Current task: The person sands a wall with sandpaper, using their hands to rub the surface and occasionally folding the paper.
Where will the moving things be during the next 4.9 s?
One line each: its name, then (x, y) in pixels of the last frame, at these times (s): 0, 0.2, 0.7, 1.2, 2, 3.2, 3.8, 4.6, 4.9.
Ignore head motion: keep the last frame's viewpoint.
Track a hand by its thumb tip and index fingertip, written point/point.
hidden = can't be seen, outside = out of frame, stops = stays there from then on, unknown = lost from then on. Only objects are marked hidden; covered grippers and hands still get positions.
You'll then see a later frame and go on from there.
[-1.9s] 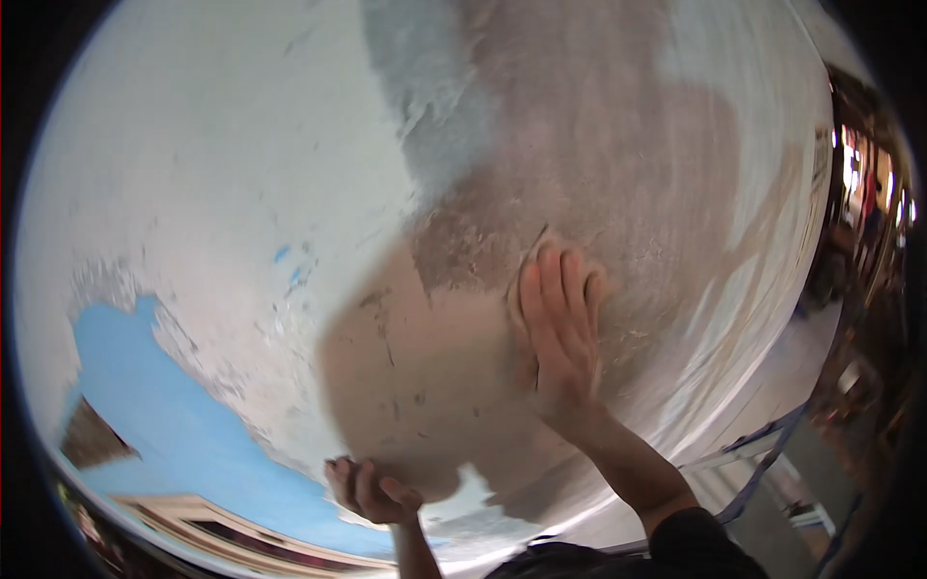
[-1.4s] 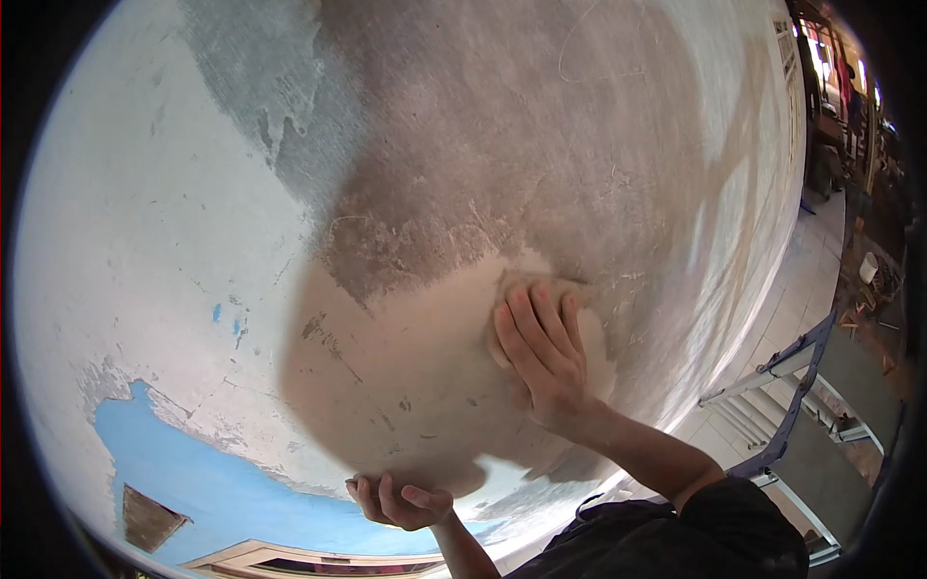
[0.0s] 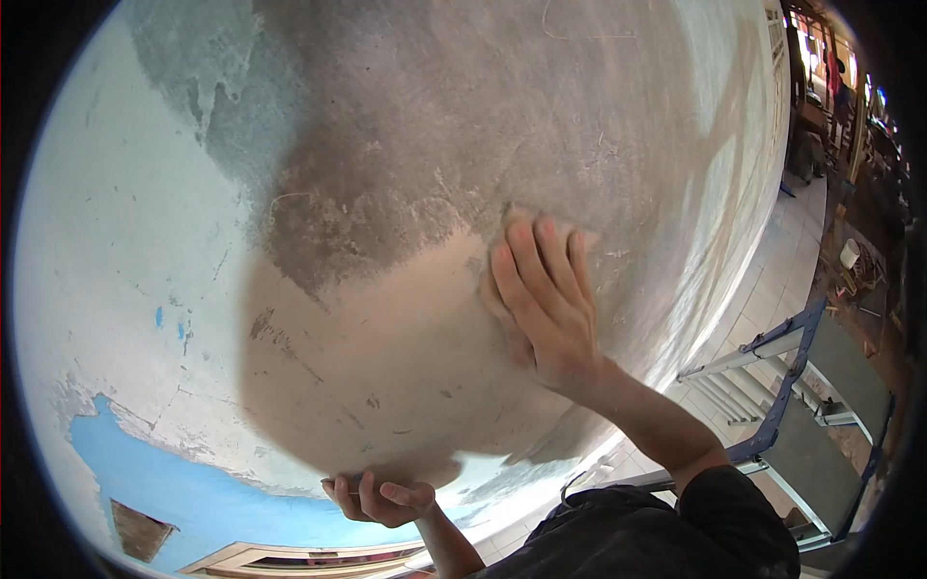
folded brown sandpaper sheet: (537, 263) (538, 269) (525, 295) (516, 307) (542, 258) (451, 225) (523, 300) (527, 275) (534, 274)
right hand: (503, 299)/(497, 242) (497, 316)/(499, 260) (486, 330)/(490, 274) (480, 342)/(478, 288) (511, 292)/(510, 230) (432, 299)/(395, 237) (495, 332)/(487, 277) (501, 306)/(502, 242) (511, 306)/(515, 243)

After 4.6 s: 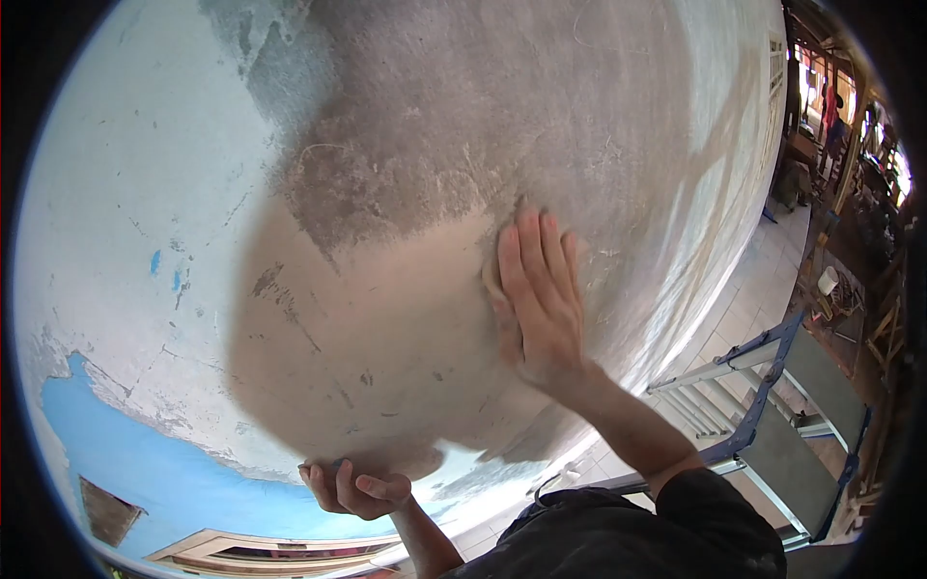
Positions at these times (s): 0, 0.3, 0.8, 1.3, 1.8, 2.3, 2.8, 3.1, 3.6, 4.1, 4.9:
folded brown sandpaper sheet: (532, 261) (538, 260) (539, 225) (556, 326) (599, 422) (589, 418) (581, 383) (581, 384) (580, 393) (581, 389) (495, 416)
left hand: (358, 485)/(340, 462) (356, 484)/(340, 463) (358, 483)/(343, 460) (357, 478)/(342, 457) (576, 444)/(548, 406) (591, 423)/(580, 415) (567, 411)/(559, 407) (565, 411)/(559, 403) (564, 420)/(564, 405) (563, 408)/(567, 392) (491, 425)/(478, 401)
right hand: (504, 289)/(511, 226) (512, 290)/(523, 228) (510, 264)/(519, 193) (567, 368)/(554, 331) (607, 415)/(599, 418) (645, 488)/(639, 480) (672, 479)/(689, 442) (679, 466)/(686, 453) stops

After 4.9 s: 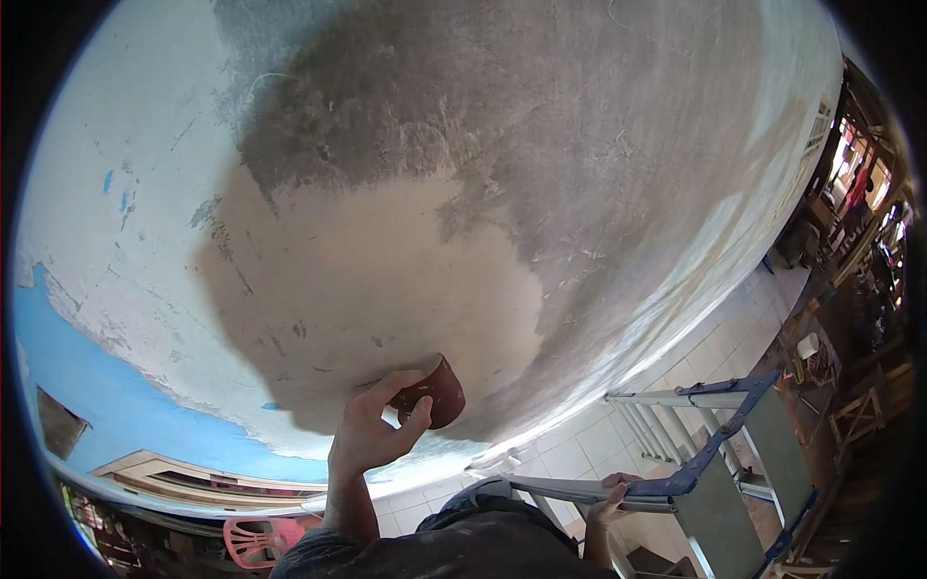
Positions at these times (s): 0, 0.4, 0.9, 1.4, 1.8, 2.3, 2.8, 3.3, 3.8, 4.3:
folded brown sandpaper sheet: (433, 395) (434, 392) (453, 405) (461, 435) (330, 195) (364, 187) (360, 173) (371, 180) (355, 156) (374, 195)
left hand: (427, 403)/(420, 375) (427, 404)/(420, 378) (430, 418)/(440, 402) (425, 438)/(442, 439) (314, 345)/(276, 272) (322, 264)/(335, 200) (317, 261)/(340, 187) (339, 265)/(346, 200) (313, 254)/(324, 184) (326, 284)/(337, 229)
right hand: (618, 483)/(629, 480) (620, 483)/(629, 476) (582, 532)/(596, 517) (477, 419)/(445, 392) (335, 294)/(273, 235) (429, 226)/(363, 189) (429, 199)/(357, 157) (432, 223)/(367, 176) (396, 227)/(347, 164) (408, 248)/(358, 212)

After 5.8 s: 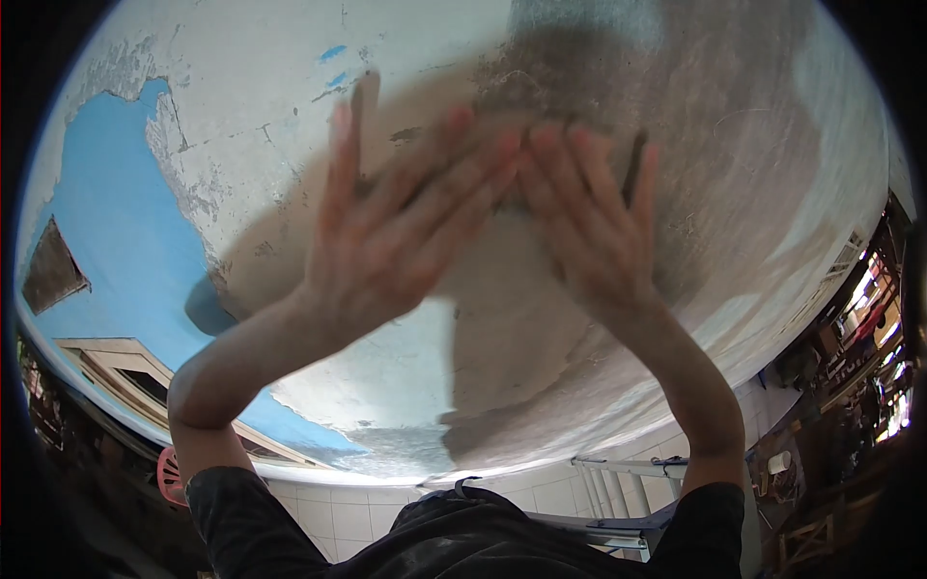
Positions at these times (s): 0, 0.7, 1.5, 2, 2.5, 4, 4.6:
folded brown sandpaper sheet: (533, 165) (527, 195) (529, 168) (522, 216) (528, 216) (547, 144) (535, 203)
left hand: (465, 209)/(499, 157) (466, 235)/(508, 189) (463, 219)/(503, 172) (459, 252)/(497, 212) (464, 258)/(501, 221) (477, 197)/(525, 155) (474, 246)/(510, 208)
right hand: (543, 206)/(520, 149) (527, 232)/(517, 179) (533, 224)/(520, 171) (535, 250)/(518, 202) (538, 254)/(516, 215) (555, 196)/(539, 139) (540, 250)/(524, 208)

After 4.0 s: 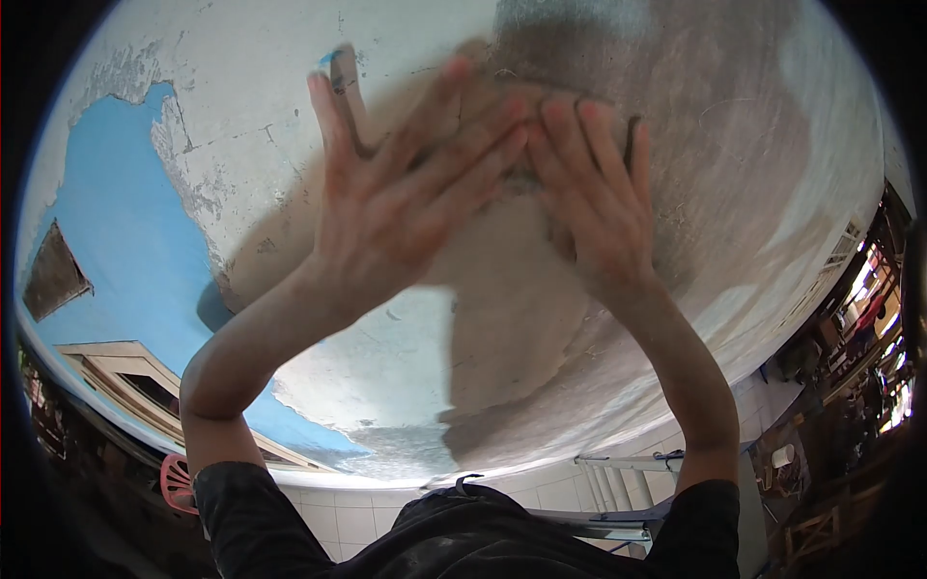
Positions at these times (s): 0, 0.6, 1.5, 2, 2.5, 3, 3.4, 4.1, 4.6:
folded brown sandpaper sheet: (533, 139) (525, 197) (525, 180) (522, 193) (528, 207) (537, 199) (533, 222) (543, 185) (547, 239)
left hand: (468, 192)/(512, 149) (467, 240)/(501, 201) (468, 229)/(501, 186) (472, 244)/(494, 192) (508, 300)/(506, 206) (511, 284)/(516, 195) (514, 305)/(513, 222) (529, 281)/(529, 198) (529, 319)/(529, 245)
right hand: (543, 189)/(525, 134) (532, 243)/(514, 202) (536, 231)/(518, 185) (504, 262)/(519, 185) (476, 317)/(525, 196) (470, 319)/(534, 182) (474, 342)/(536, 209) (484, 348)/(536, 211) (499, 356)/(545, 228)

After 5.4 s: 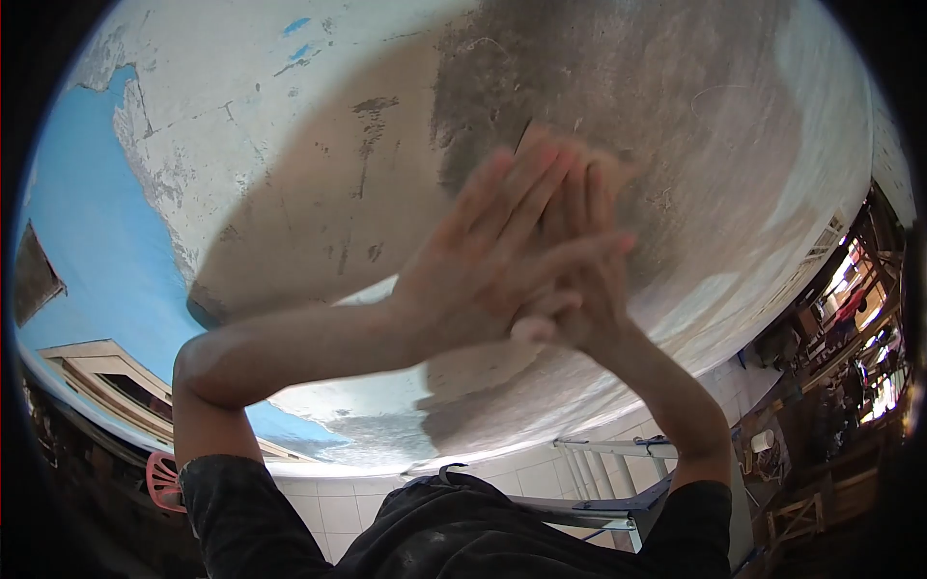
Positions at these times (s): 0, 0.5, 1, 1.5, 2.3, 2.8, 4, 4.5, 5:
folded brown sandpaper sheet: (568, 177) (560, 215) (567, 221) (584, 184) (535, 190) (501, 225) (483, 396) (459, 373) hidden
left hand: (577, 310)/(627, 234) (564, 335)/(605, 266) (574, 335)/(605, 255) (593, 303)/(613, 206) (540, 311)/(541, 203) (471, 288)/(492, 235) (466, 417)/(464, 397) (435, 392)/(435, 374) (403, 403)/(399, 378)

